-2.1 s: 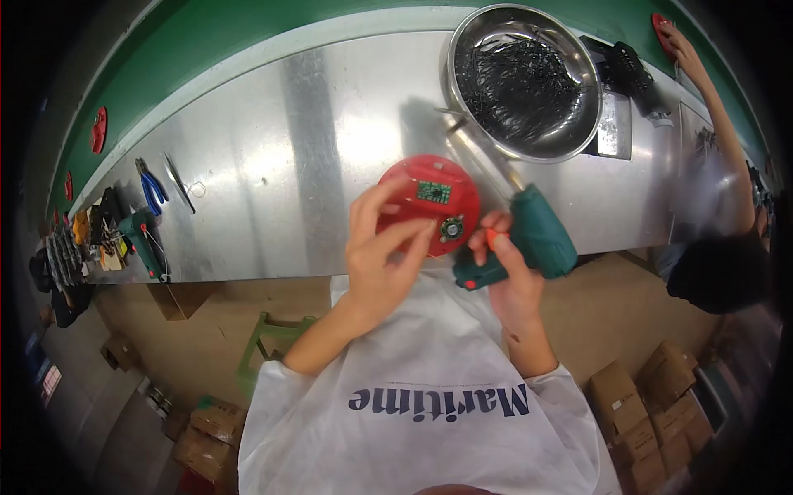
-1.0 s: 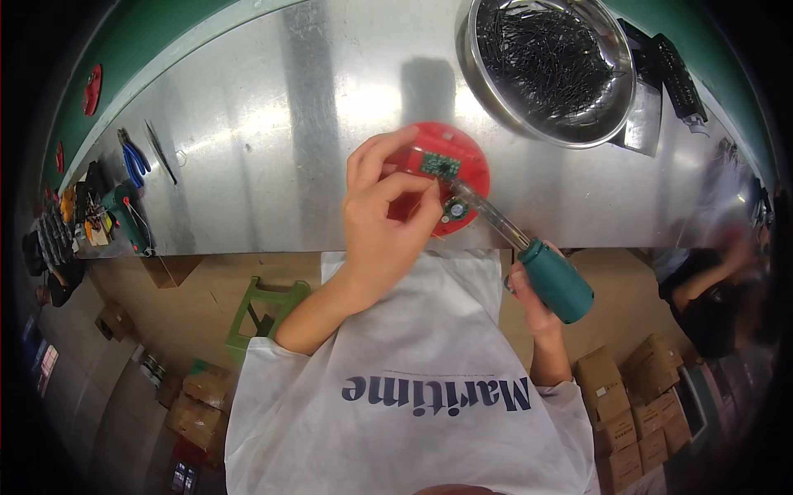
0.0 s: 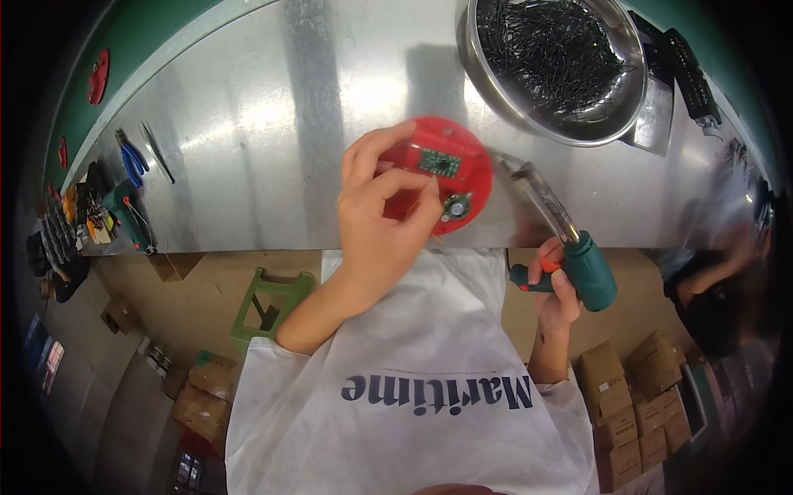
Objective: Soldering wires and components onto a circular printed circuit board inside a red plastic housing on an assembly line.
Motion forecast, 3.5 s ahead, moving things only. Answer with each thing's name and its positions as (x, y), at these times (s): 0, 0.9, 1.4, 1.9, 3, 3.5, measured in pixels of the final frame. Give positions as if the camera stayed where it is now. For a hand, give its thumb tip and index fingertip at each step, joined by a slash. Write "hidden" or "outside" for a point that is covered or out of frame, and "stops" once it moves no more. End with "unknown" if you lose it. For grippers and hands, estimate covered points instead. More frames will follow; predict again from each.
teal soldering gun: (582, 264) (581, 257) (584, 250) (581, 244) (588, 249) (566, 238)
red round housing with circuit board: (436, 176) (427, 177) (411, 66) outside outside hidden
red round housing with circuit board: (99, 77) (99, 77) (99, 77) (126, 45) (414, 145) (414, 145)
left hand: (430, 186)/(430, 180) (414, 186)/(420, 173) (368, 60)/(343, 16) (130, 37)/(120, 46) (513, 48)/(530, 42) (453, 279)/(456, 270)
right hand: (555, 278)/(552, 245) (555, 270)/(551, 231) (562, 255)/(556, 236) (566, 252)/(556, 234) (575, 255)/(560, 238) (506, 258)/(522, 224)

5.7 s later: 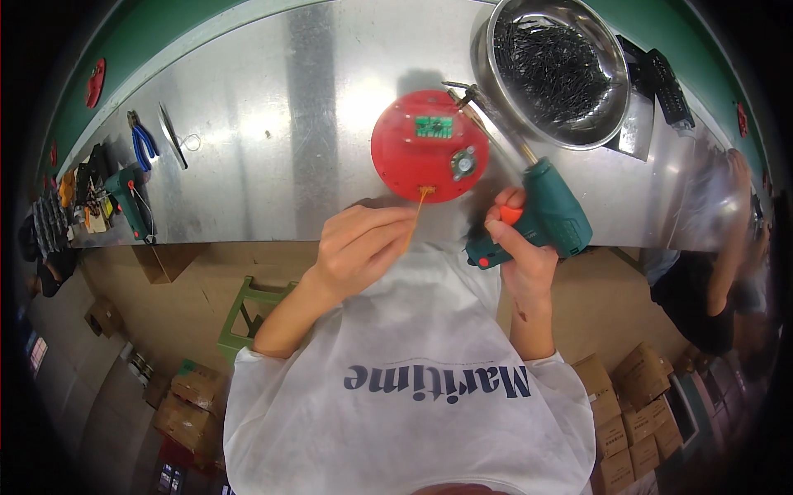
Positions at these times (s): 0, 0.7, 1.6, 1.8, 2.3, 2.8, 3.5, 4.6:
teal soldering gun: (550, 205) (551, 206) (533, 202) (517, 189) (519, 188) (520, 182) (561, 228) (553, 246)
left hand: (404, 225)/(406, 220) (389, 199)/(385, 194) (423, 216)/(425, 202) (422, 219)/(431, 207) (443, 232)/(450, 219) (442, 224)/(446, 213) (423, 173)/(423, 165) (426, 168)/(424, 165)
right hand: (490, 227)/(511, 199) (493, 225)/(512, 198) (469, 225)/(490, 191) (454, 213)/(475, 181) (459, 216)/(478, 184) (467, 206)/(479, 180) (522, 242)/(524, 220) (512, 252)/(519, 239)

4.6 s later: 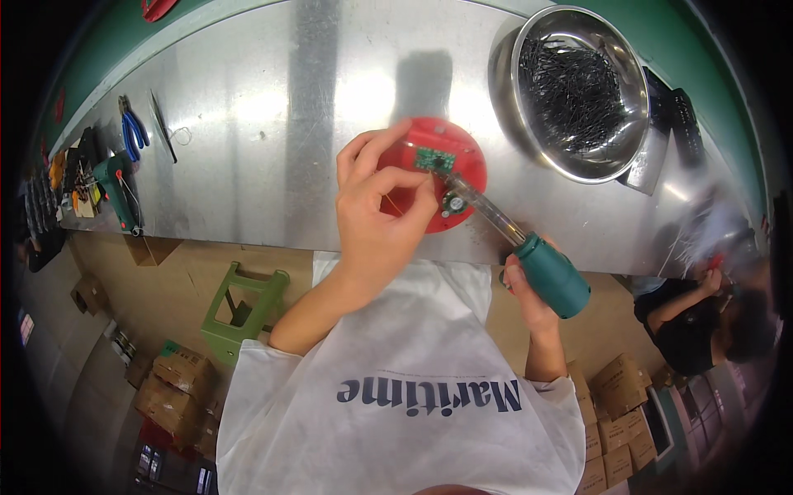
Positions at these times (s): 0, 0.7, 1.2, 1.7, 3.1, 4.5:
teal soldering gun: (546, 271) (572, 280) (571, 275) (571, 269) (595, 276) (597, 274)
red round housing with circuit board: (431, 174) (435, 169) (443, 176) (439, 181) (685, 53) (685, 53)
left hand: (427, 184)/(426, 181) (423, 183)/(423, 182) (419, 185)/(418, 178) (401, 160)/(434, 110) (544, 105)/(547, 89) (599, 62)/(580, 54)
right hand: (505, 272)/(514, 260) (545, 290)/(544, 250) (547, 285)/(541, 256) (551, 274)/(544, 252) (585, 271)/(576, 258) (587, 269)/(578, 256)

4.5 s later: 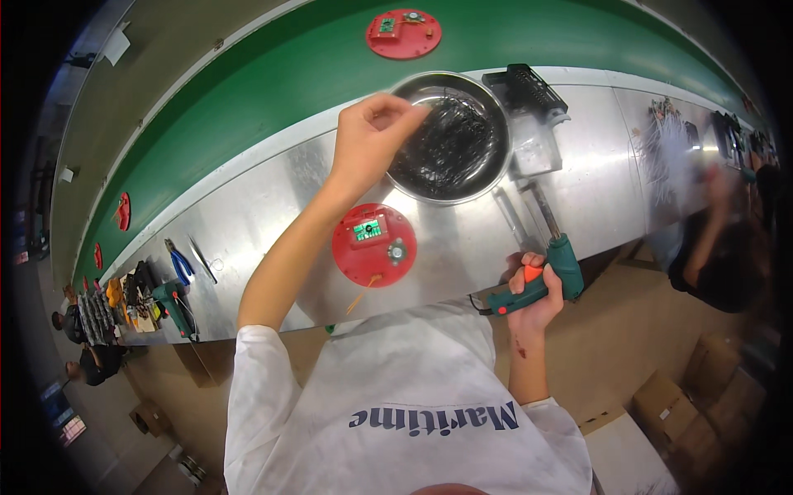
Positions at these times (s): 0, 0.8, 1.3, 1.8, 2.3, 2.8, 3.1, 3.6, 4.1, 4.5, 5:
teal soldering gun: (561, 266) (558, 266) (460, 277) (445, 270) (443, 268) (474, 257) (477, 254) (426, 248) (414, 252) (436, 252) (436, 241)
short black wire piece: hidden (440, 119) (402, 317) (403, 321) (404, 326) (421, 318) hidden hidden hidden hidden hidden
left hand: (423, 112)/(416, 116) (430, 137)/(420, 130) (382, 338)/(387, 328) (411, 366)/(405, 346) (408, 363)/(407, 340) (374, 309)/(366, 299) (367, 307)/(365, 299) (377, 284)/(380, 280) (375, 287)/(379, 282) (388, 287)/(388, 278) (392, 289)/(393, 283)
right hand: (549, 267)/(535, 261) (548, 269)/(533, 263) (429, 308)/(426, 287) (413, 312)/(414, 280) (409, 315)/(409, 279) (433, 298)/(440, 262) (431, 296)/(440, 260) (395, 280)/(402, 249) (386, 281)/(391, 257) (399, 281)/(406, 255) (401, 273)/(406, 249)

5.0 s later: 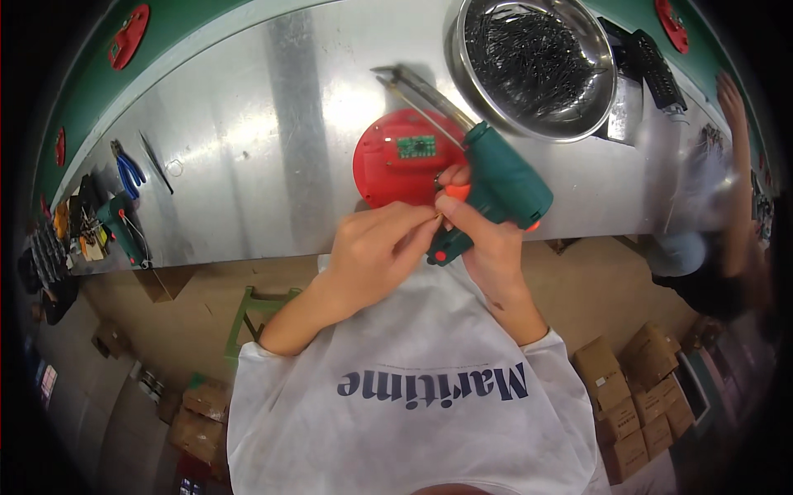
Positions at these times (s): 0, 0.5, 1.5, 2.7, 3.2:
teal soldering gun: (503, 176) (539, 200) (555, 240) (584, 245) (584, 244)
left hand: (426, 220)/(430, 214) (420, 209)/(422, 200) (416, 173)/(414, 168) (413, 174)/(412, 171) (394, 169)/(400, 126)
right hand: (446, 204)/(459, 174) (488, 213)/(496, 190) (515, 255)/(520, 239) (557, 261)/(552, 217) (563, 253)/(557, 225)

